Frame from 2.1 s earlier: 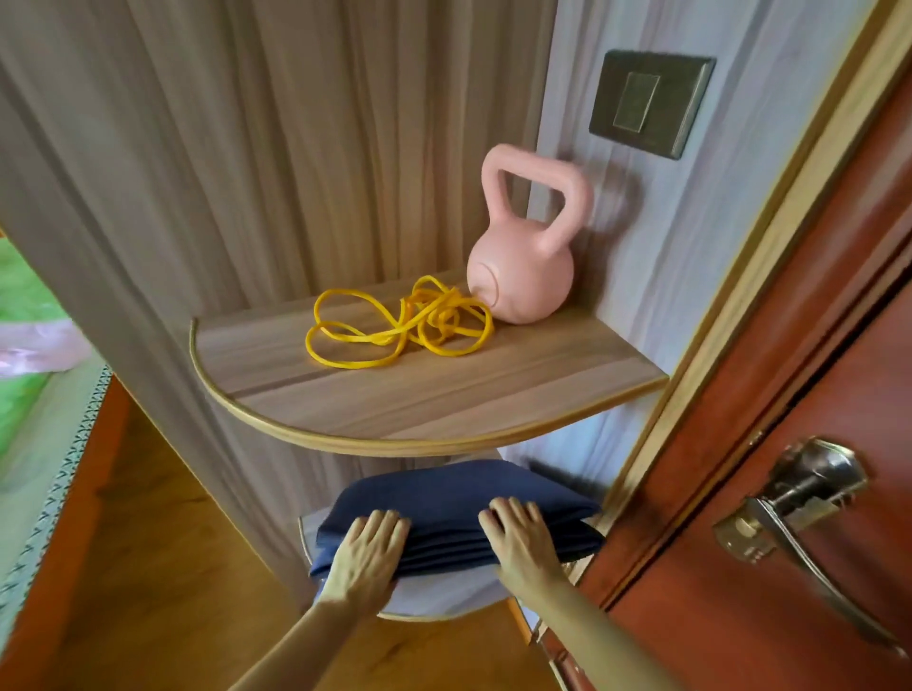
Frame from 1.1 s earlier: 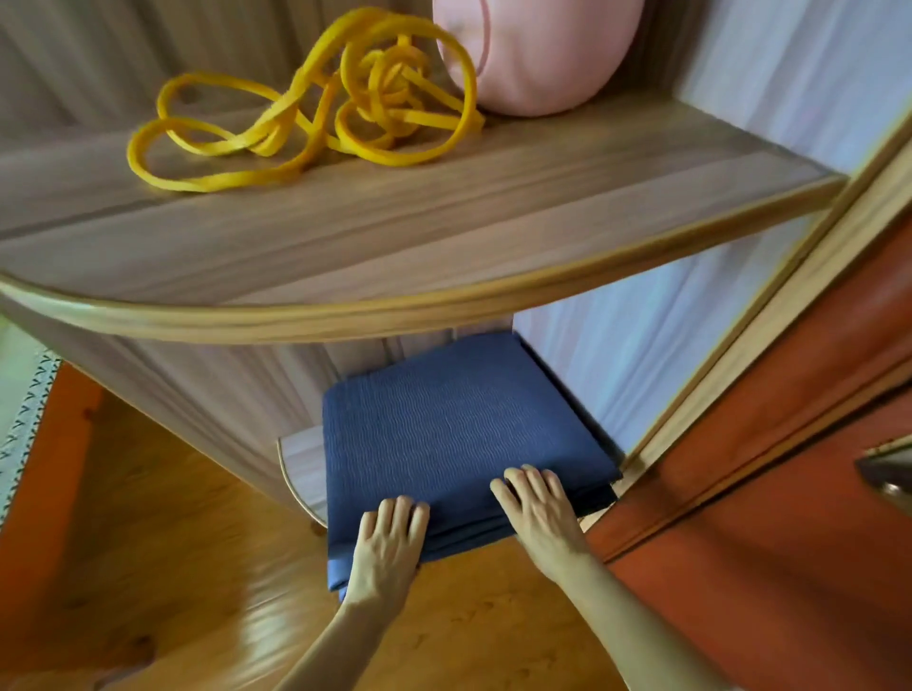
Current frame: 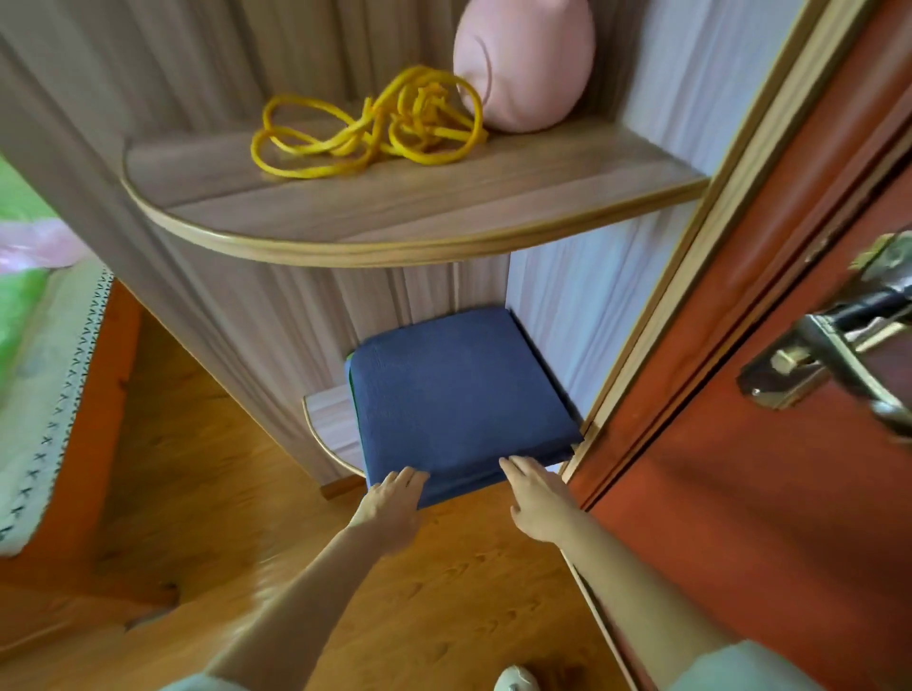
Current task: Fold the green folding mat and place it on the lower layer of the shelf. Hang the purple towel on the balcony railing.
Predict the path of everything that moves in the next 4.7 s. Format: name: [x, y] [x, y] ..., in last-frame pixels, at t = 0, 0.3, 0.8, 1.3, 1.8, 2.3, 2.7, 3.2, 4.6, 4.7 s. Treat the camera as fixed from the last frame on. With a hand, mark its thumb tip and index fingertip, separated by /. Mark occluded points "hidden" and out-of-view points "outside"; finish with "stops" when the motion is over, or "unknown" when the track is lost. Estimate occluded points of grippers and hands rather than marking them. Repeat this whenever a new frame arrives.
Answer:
left hand: [421, 499]/[430, 465] [372, 508]/[389, 497] outside unknown
right hand: [510, 495]/[499, 445] [492, 454]/[475, 449] [334, 380]/[300, 379] outside outside unknown

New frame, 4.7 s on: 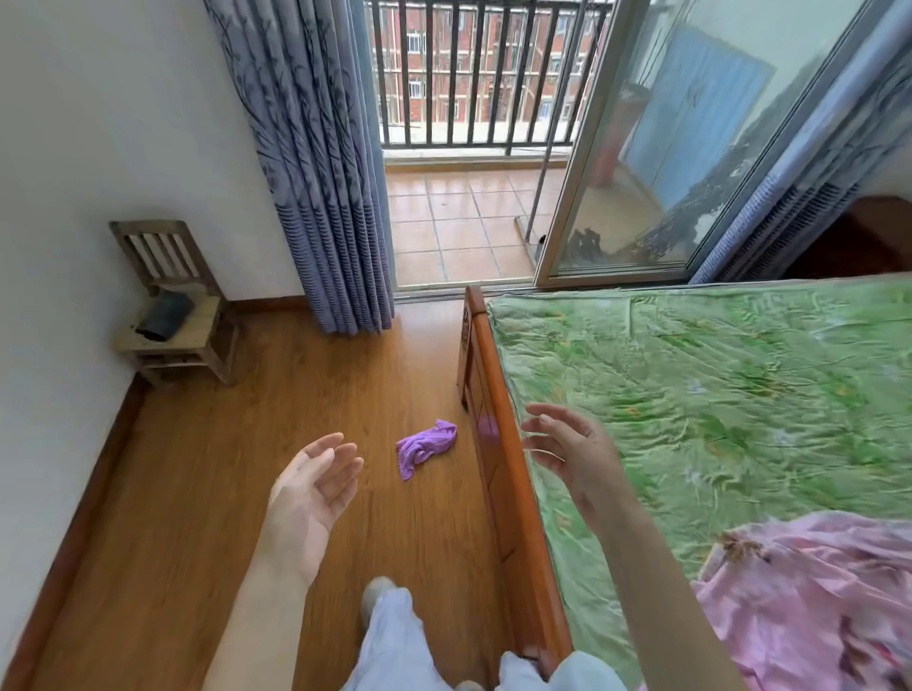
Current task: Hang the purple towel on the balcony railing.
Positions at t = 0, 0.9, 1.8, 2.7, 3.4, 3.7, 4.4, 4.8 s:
purple towel: [426, 446] [426, 446] [426, 446] [427, 443] [422, 437] [417, 398] [406, 212] [386, 88]
left hand: [331, 447]/[347, 434] [349, 297]/[359, 293] [397, 352]/[407, 349] [409, 415]/[416, 415] [403, 421]/[410, 417] [402, 383]/[408, 384] [365, 185]/[372, 181] [372, 43]/[377, 32]
right hand: [536, 418]/[522, 411] [450, 308]/[441, 299] [460, 353]/[455, 350] [451, 419]/[457, 417] [436, 411]/[436, 411] [420, 379]/[418, 377] [406, 183]/[406, 184] [387, 46]/[385, 48]

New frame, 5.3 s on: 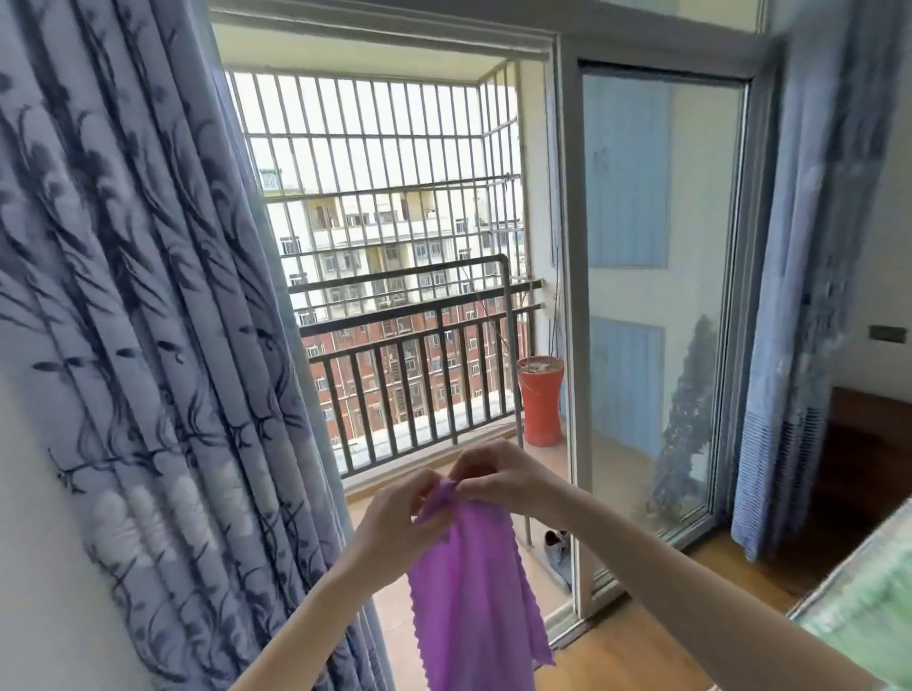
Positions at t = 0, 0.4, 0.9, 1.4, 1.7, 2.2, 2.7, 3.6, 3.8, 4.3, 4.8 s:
purple towel: [475, 598] [482, 474] [467, 390] [429, 351] [411, 332] [423, 312] [431, 283] [416, 260] [420, 262] [420, 267] [419, 278]
left hand: [454, 507]/[453, 508] [472, 408]/[469, 419] [466, 339]/[471, 341] [427, 297]/[429, 299] [418, 286]/[419, 288] [413, 271]/[416, 273] [400, 245]/[404, 250] [380, 226]/[380, 232] [381, 229]/[382, 233] [376, 233]/[376, 238] [375, 250]/[379, 253]
right hand: [449, 489]/[444, 492] [476, 408]/[476, 408] [468, 349]/[469, 349] [447, 338]/[450, 336] [426, 325]/[433, 330] [443, 307]/[446, 314] [450, 258]/[449, 262] [431, 221]/[436, 222] [430, 219]/[436, 220] [428, 222]/[434, 223] [429, 239]/[434, 239]

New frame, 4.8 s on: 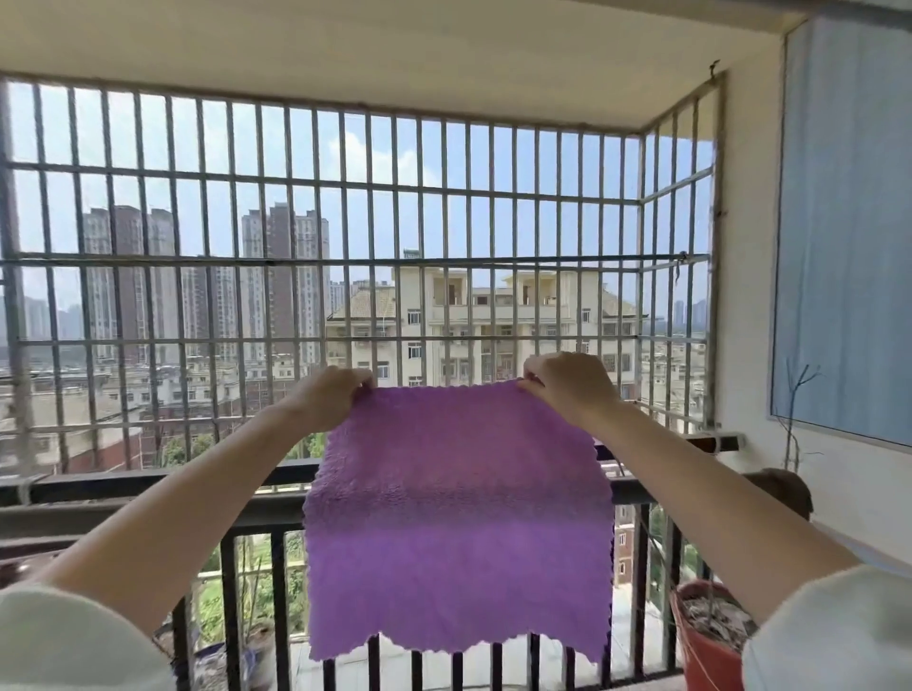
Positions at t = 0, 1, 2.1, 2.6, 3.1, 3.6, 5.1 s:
purple towel: [459, 513] [460, 569] [460, 568] [461, 546] [463, 550] [463, 550] [479, 547]
left hand: [353, 386]/[366, 397] [346, 448]/[357, 449] [329, 501]/[332, 501] [324, 471]/[331, 473] [320, 477]/[334, 465] [354, 632]/[338, 600] [362, 581]/[366, 577]
right hand: [517, 375]/[534, 378] [529, 442]/[530, 441] [597, 507]/[599, 493] [601, 471]/[595, 462] [622, 482]/[616, 469] [620, 588]/[599, 566] [612, 563]/[610, 546]

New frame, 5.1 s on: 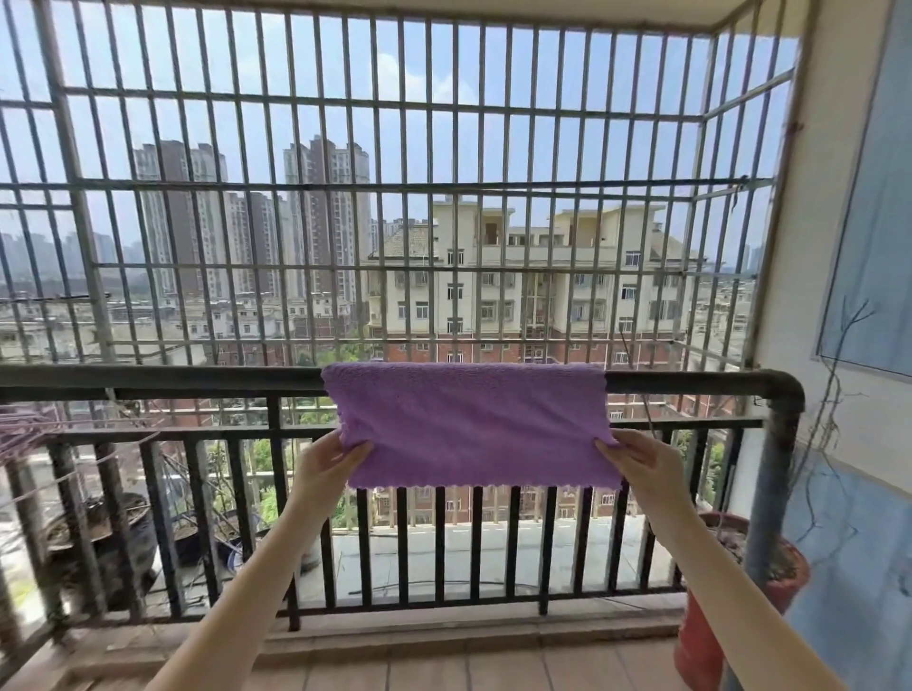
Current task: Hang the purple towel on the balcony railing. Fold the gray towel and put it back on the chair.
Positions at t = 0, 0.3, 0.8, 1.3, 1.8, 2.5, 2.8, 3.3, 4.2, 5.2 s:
purple towel: [473, 425] [520, 425] [513, 432] [525, 431] [559, 422] [560, 423] [563, 428] [562, 428] [541, 434] hidden
left hand: [370, 445]/[372, 440] [410, 447]/[419, 439] [395, 414]/[383, 396] [395, 383]/[391, 376] [425, 373]/[415, 366] [450, 454]/[423, 434] [445, 471]/[421, 453] [434, 463]/[412, 451] outside unknown
right hand: [596, 449]/[596, 434] [642, 445]/[643, 432] [662, 405]/[664, 393] [676, 375]/[676, 363] [713, 371]/[710, 361] [666, 452]/[672, 442] [677, 463]/[682, 458] [670, 461]/[690, 454] [416, 579]/[402, 591] unknown

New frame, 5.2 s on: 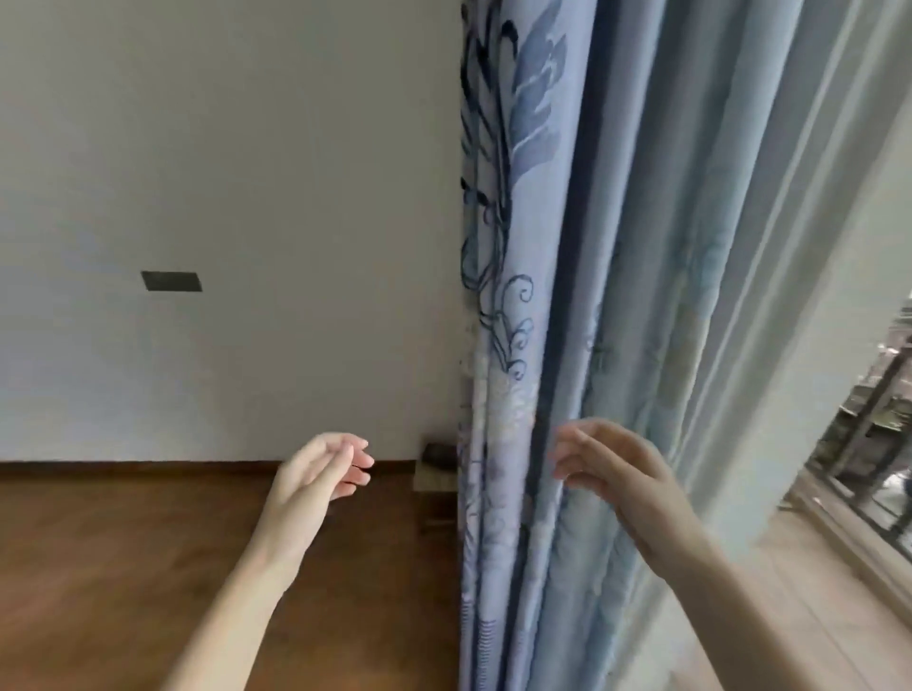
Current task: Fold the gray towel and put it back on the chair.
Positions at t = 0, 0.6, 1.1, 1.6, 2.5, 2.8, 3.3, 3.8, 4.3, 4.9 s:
left hand: [351, 444]/[370, 450] [226, 426]/[241, 423] [247, 384]/[255, 383] [271, 324]/[279, 327] [374, 314]/[379, 318] [398, 320]/[402, 324] [424, 332]/[423, 336] [436, 359]/[436, 364] [430, 407]/[431, 406] [441, 455]/[450, 455]
right hand: [569, 424]/[550, 438] [383, 405]/[368, 410] [358, 363]/[347, 365] [365, 326]/[358, 325] [429, 326]/[426, 326] [446, 332]/[442, 331] [450, 349]/[449, 347] [449, 383]/[450, 381] [441, 436]/[445, 438] [442, 452]/[460, 467]

